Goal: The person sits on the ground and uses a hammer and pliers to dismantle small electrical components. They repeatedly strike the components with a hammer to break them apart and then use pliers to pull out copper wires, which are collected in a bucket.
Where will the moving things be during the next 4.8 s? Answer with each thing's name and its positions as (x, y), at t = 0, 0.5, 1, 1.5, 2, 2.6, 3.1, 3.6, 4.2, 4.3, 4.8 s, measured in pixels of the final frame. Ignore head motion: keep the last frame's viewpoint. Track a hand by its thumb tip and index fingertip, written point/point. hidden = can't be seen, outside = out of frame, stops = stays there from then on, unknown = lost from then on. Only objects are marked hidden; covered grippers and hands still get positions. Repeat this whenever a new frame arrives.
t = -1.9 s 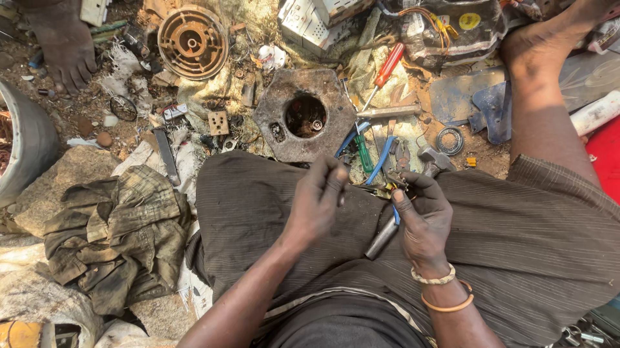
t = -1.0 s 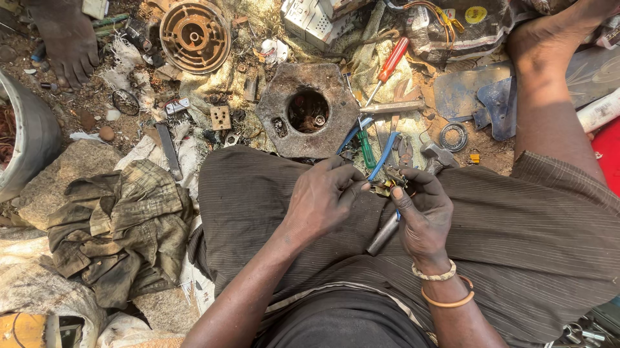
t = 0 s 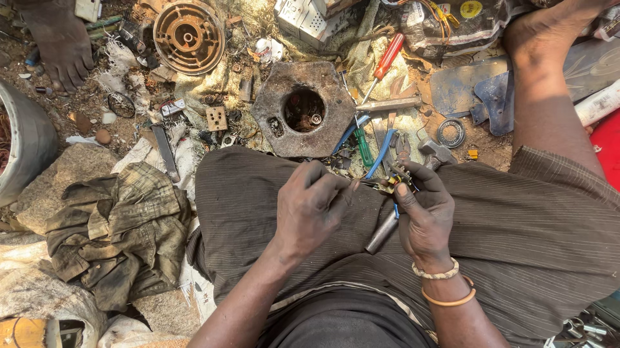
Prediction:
small black and yellow electrical component: (395, 180) (395, 178) (388, 181) (385, 179) (374, 189) (388, 183) (388, 181) (381, 179) (391, 179) (409, 172) (380, 181)
left hand: (356, 188)/(346, 185) (324, 175)/(314, 176) (367, 185)/(353, 172) (362, 191)/(355, 185) (324, 176)/(318, 172) (300, 157)/(309, 160) (372, 198)/(367, 191) (360, 188)/(358, 177) (341, 174)/(333, 171) (336, 179)/(330, 175) (363, 188)/(355, 180)
right hand: (398, 189)/(404, 166) (396, 186)/(405, 164) (393, 189)/(400, 166) (391, 191)/(398, 168) (383, 192)/(386, 169) (393, 192)/(401, 162) (387, 193)/(391, 169) (386, 188)/(390, 168) (395, 185)/(401, 167) (407, 177)/(416, 160) (379, 184)/(381, 161)

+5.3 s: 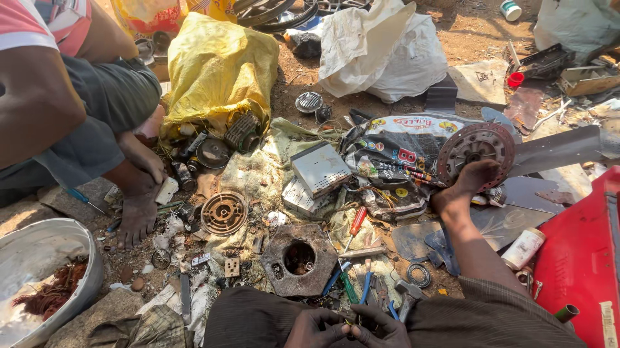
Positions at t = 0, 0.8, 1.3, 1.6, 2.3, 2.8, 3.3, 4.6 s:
small black and yellow electrical component: (352, 325) (346, 322) (351, 319) (350, 318) (353, 320) (354, 324) (356, 325) (365, 296)
left hand: (344, 327)/(344, 322) (339, 329)/(340, 329) (323, 318)/(321, 317) (332, 325)/(330, 313) (336, 326)/(335, 323) (329, 311)/(331, 314) (309, 299)/(311, 301) outside
right hand: (356, 327)/(353, 308) (348, 332)/(351, 306) (356, 333)/(358, 305) (355, 332)/(355, 302) (356, 333)/(359, 306) (359, 331)/(358, 306) (357, 332)/(360, 308) (370, 301)/(370, 285)

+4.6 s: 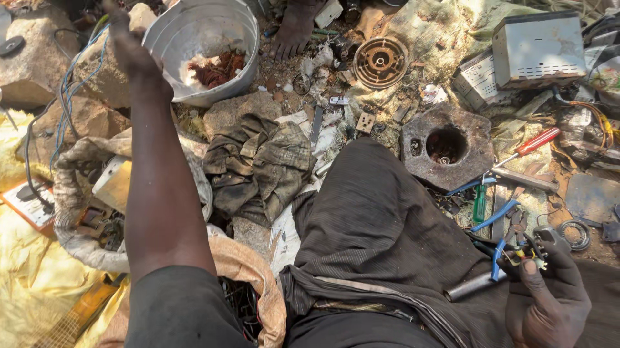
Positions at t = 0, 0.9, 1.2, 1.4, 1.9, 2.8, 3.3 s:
small black and yellow electrical component: (523, 254) (486, 238) (463, 230) (367, 226) outside hidden hidden
left hand: (110, 11)/(122, 11) (197, 64)/(188, 48) (312, 121)/(318, 98) (414, 274)/(447, 239) (23, 209)/outside (472, 253)/(461, 231) (521, 271)/(494, 234)
right hand: (527, 263)/(539, 247) (490, 245)/(499, 230) (467, 240)/(472, 222) (438, 243)/(433, 222) (437, 268)/(426, 233) outside outside

